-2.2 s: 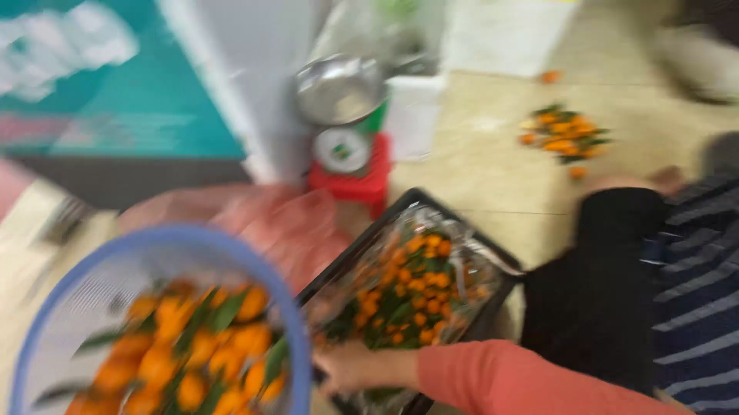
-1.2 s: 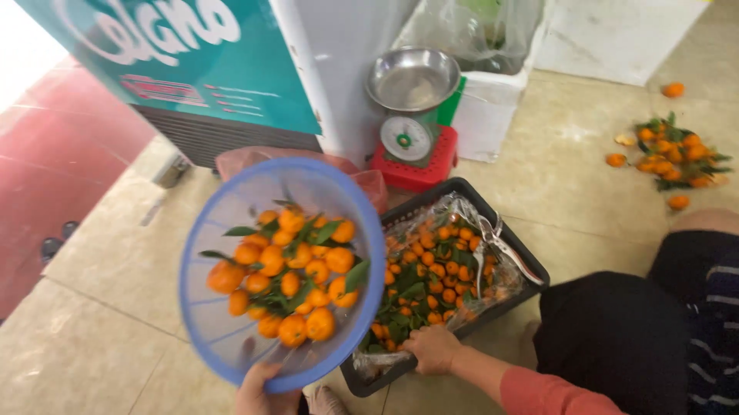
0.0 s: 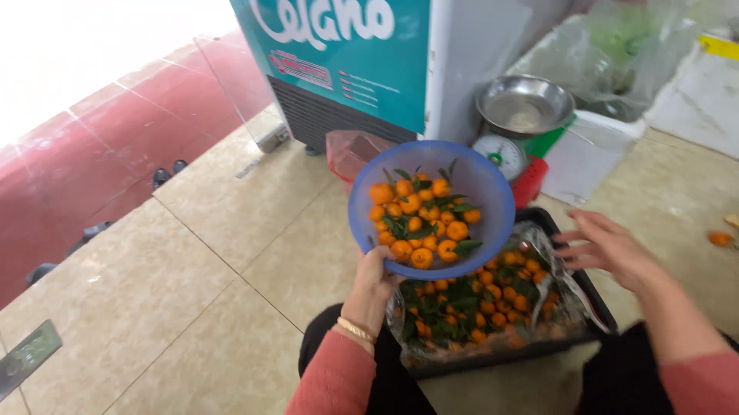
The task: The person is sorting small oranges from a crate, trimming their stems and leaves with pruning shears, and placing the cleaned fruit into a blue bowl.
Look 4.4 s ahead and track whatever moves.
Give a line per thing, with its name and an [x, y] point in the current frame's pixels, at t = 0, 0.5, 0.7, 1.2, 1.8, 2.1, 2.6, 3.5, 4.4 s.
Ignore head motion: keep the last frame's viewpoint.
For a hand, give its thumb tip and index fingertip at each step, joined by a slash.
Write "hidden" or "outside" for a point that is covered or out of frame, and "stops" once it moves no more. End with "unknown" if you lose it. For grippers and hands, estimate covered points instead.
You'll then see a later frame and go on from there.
blue plastic colander bowl of oranges: [431, 210] [521, 316] [536, 321] [490, 241] [439, 219] [461, 213] [467, 200] [494, 185] [494, 185]
metal pruning shears with red grip: [559, 274] [559, 274] [559, 274] [559, 274] [559, 274] [559, 274] [559, 274] [560, 264] [496, 296]
left hand: [388, 257]/[379, 230] [472, 348]/[446, 320] [470, 335]/[435, 314] [354, 239]/[333, 217] [347, 229]/[336, 214] [363, 223]/[355, 206] [400, 214]/[394, 200] [411, 154]/[412, 147] [518, 309]/[516, 307]
right hand: [579, 220]/[568, 215] [581, 360]/[583, 348] [590, 369]/[594, 359] [534, 283]/[539, 281] [470, 252]/[474, 251] [490, 252]/[492, 250] [499, 222]/[497, 229] [534, 302]/[545, 319] [527, 355]/[521, 363]

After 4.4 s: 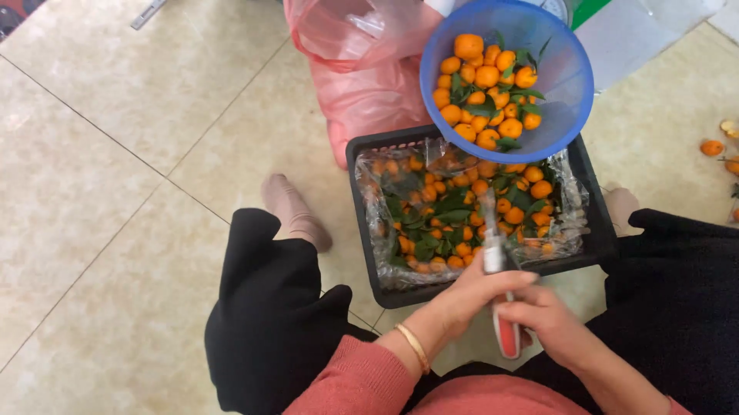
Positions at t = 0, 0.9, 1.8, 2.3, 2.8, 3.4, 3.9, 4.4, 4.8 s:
metal pruning shears with red grip: [497, 263] [592, 292] [672, 177] [724, 116] outside outside outside outside outside
left hand: [518, 279]/[507, 263] [561, 327]/[535, 274] [450, 258]/[448, 253] [463, 250]/[456, 232] [486, 198]/[491, 196] [477, 199]/[488, 199] [428, 238]/[414, 227] [433, 211]/[417, 193] [460, 152]/[464, 154]
right hand: [505, 309]/[496, 314] [568, 323]/[552, 257] [675, 185]/[665, 171] [698, 185]/[637, 165] [688, 179]/[637, 157] [686, 183]/[641, 162] [713, 184]/[658, 162] [738, 179]/[685, 154] [738, 178]/[691, 152]

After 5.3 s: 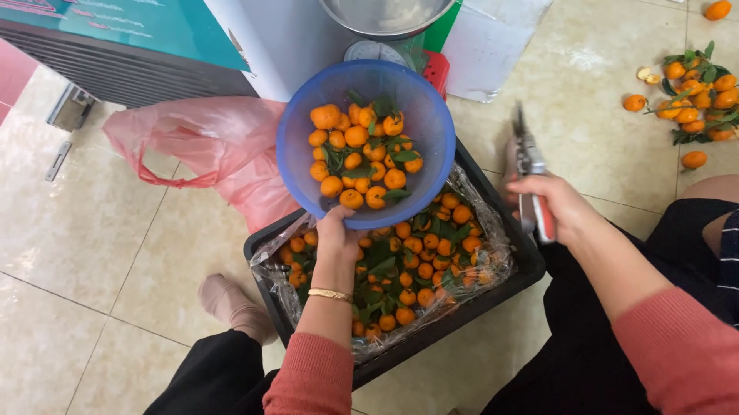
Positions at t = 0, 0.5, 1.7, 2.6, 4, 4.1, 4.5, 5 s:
blue plastic colander bowl of oranges: [365, 144] [274, 196] outside [42, 375] [343, 184] [353, 174] [382, 154] [387, 149]
black plastic-lined crate of oranges: [393, 265] [412, 263] [342, 284] [377, 283] [384, 301] stops
metal pruning shears with red grip: [529, 167] [486, 166] [403, 169] [420, 195] [554, 178] [608, 178] [663, 170] [623, 200]
left hand: [352, 202]/[328, 203] [236, 291]/[250, 259] outside outside [303, 262]/[291, 233] [320, 245]/[304, 217] [349, 208]/[340, 197] [405, 268]/[413, 261]
right hand: [515, 184]/[513, 176] [471, 186]/[479, 184] [403, 221]/[415, 183] [419, 239]/[434, 208] [530, 224]/[520, 185] [572, 236]/[558, 166] [624, 221]/[578, 169] [626, 197]/[590, 173]

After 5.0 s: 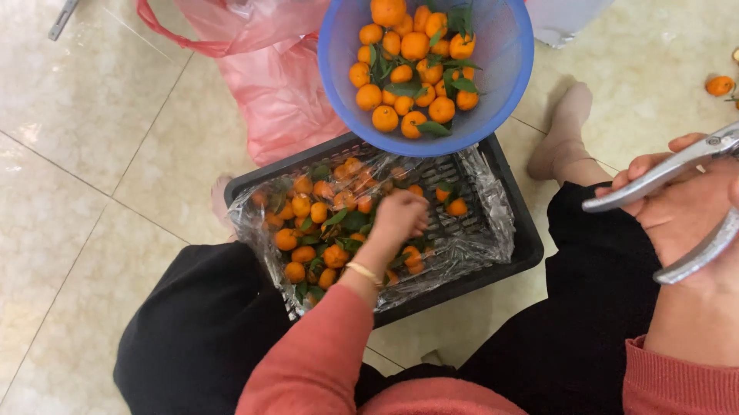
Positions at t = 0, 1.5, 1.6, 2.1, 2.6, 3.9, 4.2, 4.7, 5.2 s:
metal pruning shears with red grip: [710, 179] [683, 156] [680, 154] [654, 167] [653, 169] [550, 240] [545, 243] [547, 241] [584, 222]
pair of oranges with leaves: [450, 202] [443, 215] [448, 213] [451, 211] [459, 212] [470, 201] [462, 222] [491, 237] [491, 237]
small round orange: [415, 191] [415, 191] [415, 191] [415, 191] [415, 191] [415, 191] [415, 191] [429, 191] [450, 192]
left hand: [416, 205]/[424, 200] [433, 232]/[428, 187] [430, 221]/[435, 189] [455, 230]/[448, 188] [471, 227]/[461, 192] [447, 197]/[447, 203] [450, 215]/[446, 218] [427, 209]/[431, 193] [433, 188]/[449, 175]
right hand: [720, 176]/[679, 139] [666, 205]/[594, 164] [663, 207]/[593, 164] [624, 219]/[578, 171] [618, 218]/[580, 171] [547, 290]/[516, 246] [541, 289]/[515, 247] [545, 289]/[517, 242] [569, 272]/[533, 222]

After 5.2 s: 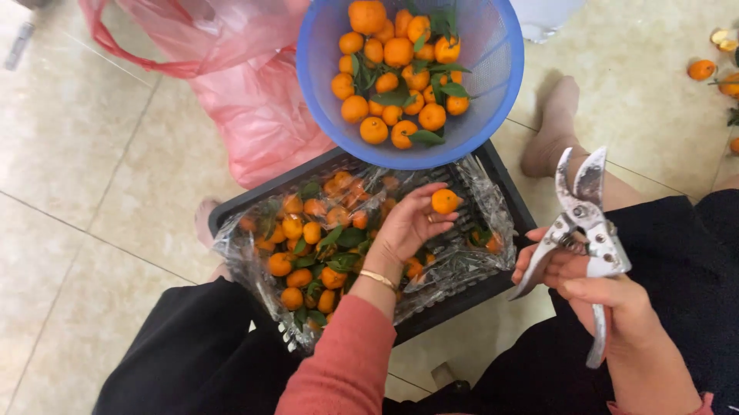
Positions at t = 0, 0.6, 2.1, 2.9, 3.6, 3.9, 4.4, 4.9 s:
metal pruning shears with red grip: [584, 233] [582, 228] [575, 235] [597, 226] [594, 233] [600, 239] [578, 235] [562, 233]
small round orange: [445, 202] [458, 196] [441, 228] [474, 220] stops
small round orange: hidden hidden hidden hidden [456, 226] [457, 219] [456, 209] [456, 209]
left hand: [428, 199]/[443, 183] [438, 195]/[458, 170] [446, 236]/[446, 216] [418, 237]/[418, 237] [449, 228]/[447, 206] [461, 223]/[452, 207] [416, 263]/[417, 255] [431, 251]/[436, 219]
right hand: [572, 287]/[532, 233] [571, 280]/[528, 231] [565, 282]/[525, 234] [587, 285]/[544, 228] [577, 284]/[539, 236] [590, 289]/[545, 236] [570, 294]/[525, 236] [551, 286]/[512, 234]

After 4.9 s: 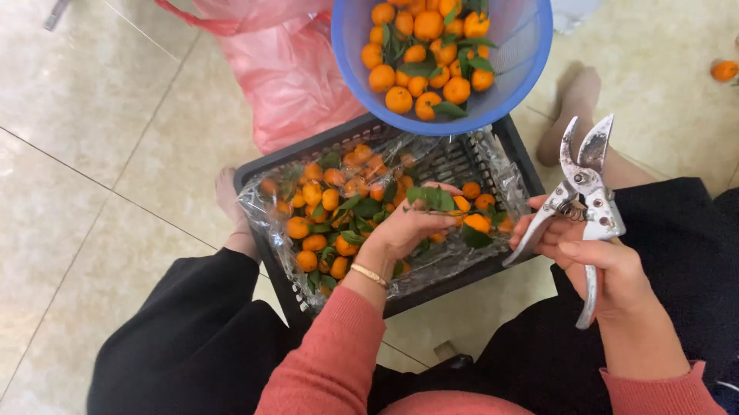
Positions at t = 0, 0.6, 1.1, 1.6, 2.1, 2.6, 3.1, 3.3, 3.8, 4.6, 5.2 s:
metal pruning shears with red grip: [583, 201] [551, 213] [544, 212] [538, 203] [529, 201] [536, 199] [501, 231] [492, 239] [501, 250] [524, 251] [521, 244]
leafy sprig of oranges: [464, 216] [433, 194] [430, 179] [430, 189] [426, 195] [437, 201] [434, 199] [432, 204] [454, 214] [462, 215] [449, 186]
left hand: [449, 222]/[455, 192] [419, 192]/[442, 160] [418, 180]/[448, 170] [413, 179]/[432, 170] [411, 176]/[435, 173] [426, 191]/[434, 168] [449, 208]/[436, 173] [444, 217]/[434, 176] [475, 234]/[458, 178] [451, 207]/[455, 199] [432, 158]/[461, 159]
right hand: [570, 251]/[533, 203] [530, 265]/[516, 220] [525, 266]/[512, 218] [526, 259]/[508, 212] [511, 255]/[498, 205] [520, 250]/[504, 203] [514, 281]/[512, 223] [509, 287]/[509, 235] [503, 287]/[512, 248] [507, 276]/[510, 276] [510, 270]/[497, 258]

